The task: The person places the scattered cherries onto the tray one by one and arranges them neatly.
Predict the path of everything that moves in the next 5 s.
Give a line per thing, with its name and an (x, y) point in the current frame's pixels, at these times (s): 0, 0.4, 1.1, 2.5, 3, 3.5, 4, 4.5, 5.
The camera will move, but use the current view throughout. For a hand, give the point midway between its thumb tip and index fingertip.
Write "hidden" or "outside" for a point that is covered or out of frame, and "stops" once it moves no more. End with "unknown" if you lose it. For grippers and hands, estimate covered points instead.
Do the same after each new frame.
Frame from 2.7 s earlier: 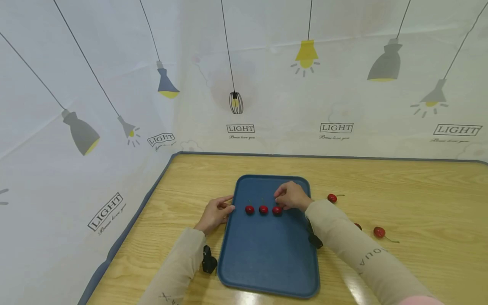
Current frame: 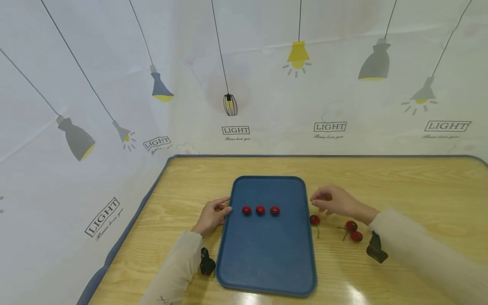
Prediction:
right hand: (309, 199) (326, 211) (335, 220) (327, 220) (327, 220) (327, 221) (328, 222) (326, 220) (328, 212)

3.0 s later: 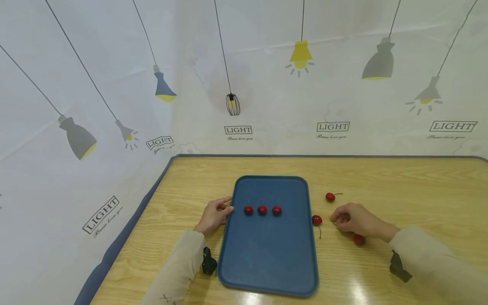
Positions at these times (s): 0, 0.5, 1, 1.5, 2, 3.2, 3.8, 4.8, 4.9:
red cherry: hidden hidden hidden (352, 231) (352, 225) (309, 214) (295, 212) stops
right hand: (330, 221) (330, 221) (330, 222) (328, 220) (330, 213) (299, 196) (289, 195) stops

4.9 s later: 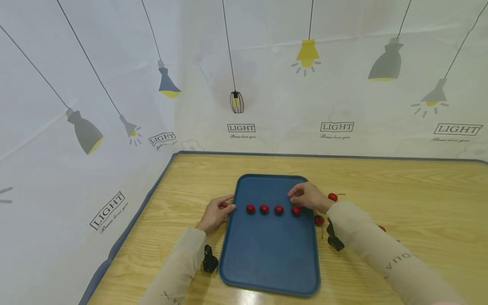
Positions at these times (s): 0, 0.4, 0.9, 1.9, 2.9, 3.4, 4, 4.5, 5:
right hand: (289, 197) (289, 198) (289, 198) (291, 199) (292, 197) (310, 200) (343, 225) (340, 232) (338, 233)

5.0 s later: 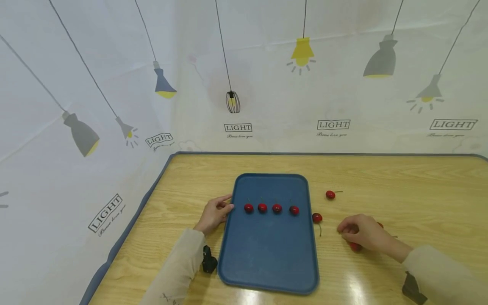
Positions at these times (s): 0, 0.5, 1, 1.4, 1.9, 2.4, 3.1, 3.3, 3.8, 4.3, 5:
red cherry: (355, 246) (343, 241) (299, 238) (266, 235) (248, 235) stops
right hand: (336, 230) (326, 223) (287, 219) (261, 215) (249, 216) (246, 218) (248, 220) (248, 220) (249, 220) (249, 219) (310, 208)

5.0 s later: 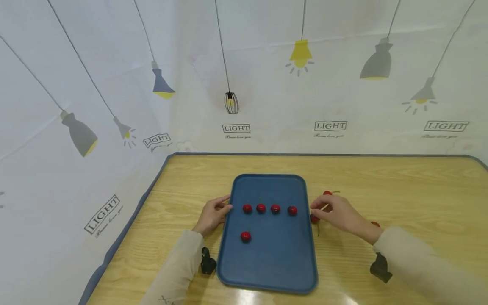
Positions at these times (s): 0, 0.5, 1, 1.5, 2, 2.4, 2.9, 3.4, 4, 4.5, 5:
red cherry: (327, 193) (327, 193) (329, 196) (324, 194) (322, 195) (320, 197) (318, 196) (311, 196) (291, 213) (267, 235) (264, 240)
right hand: (308, 208) (330, 190) (329, 191) (327, 193) (327, 192) (324, 190) (318, 186) (314, 184) (291, 199) (265, 219) (261, 219)

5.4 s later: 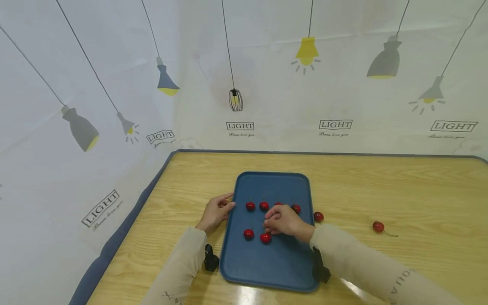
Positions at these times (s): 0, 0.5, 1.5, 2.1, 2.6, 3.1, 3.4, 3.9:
right hand: (265, 217) (266, 216) (266, 218) (265, 220) (278, 219) (339, 210) (367, 209) (374, 220)

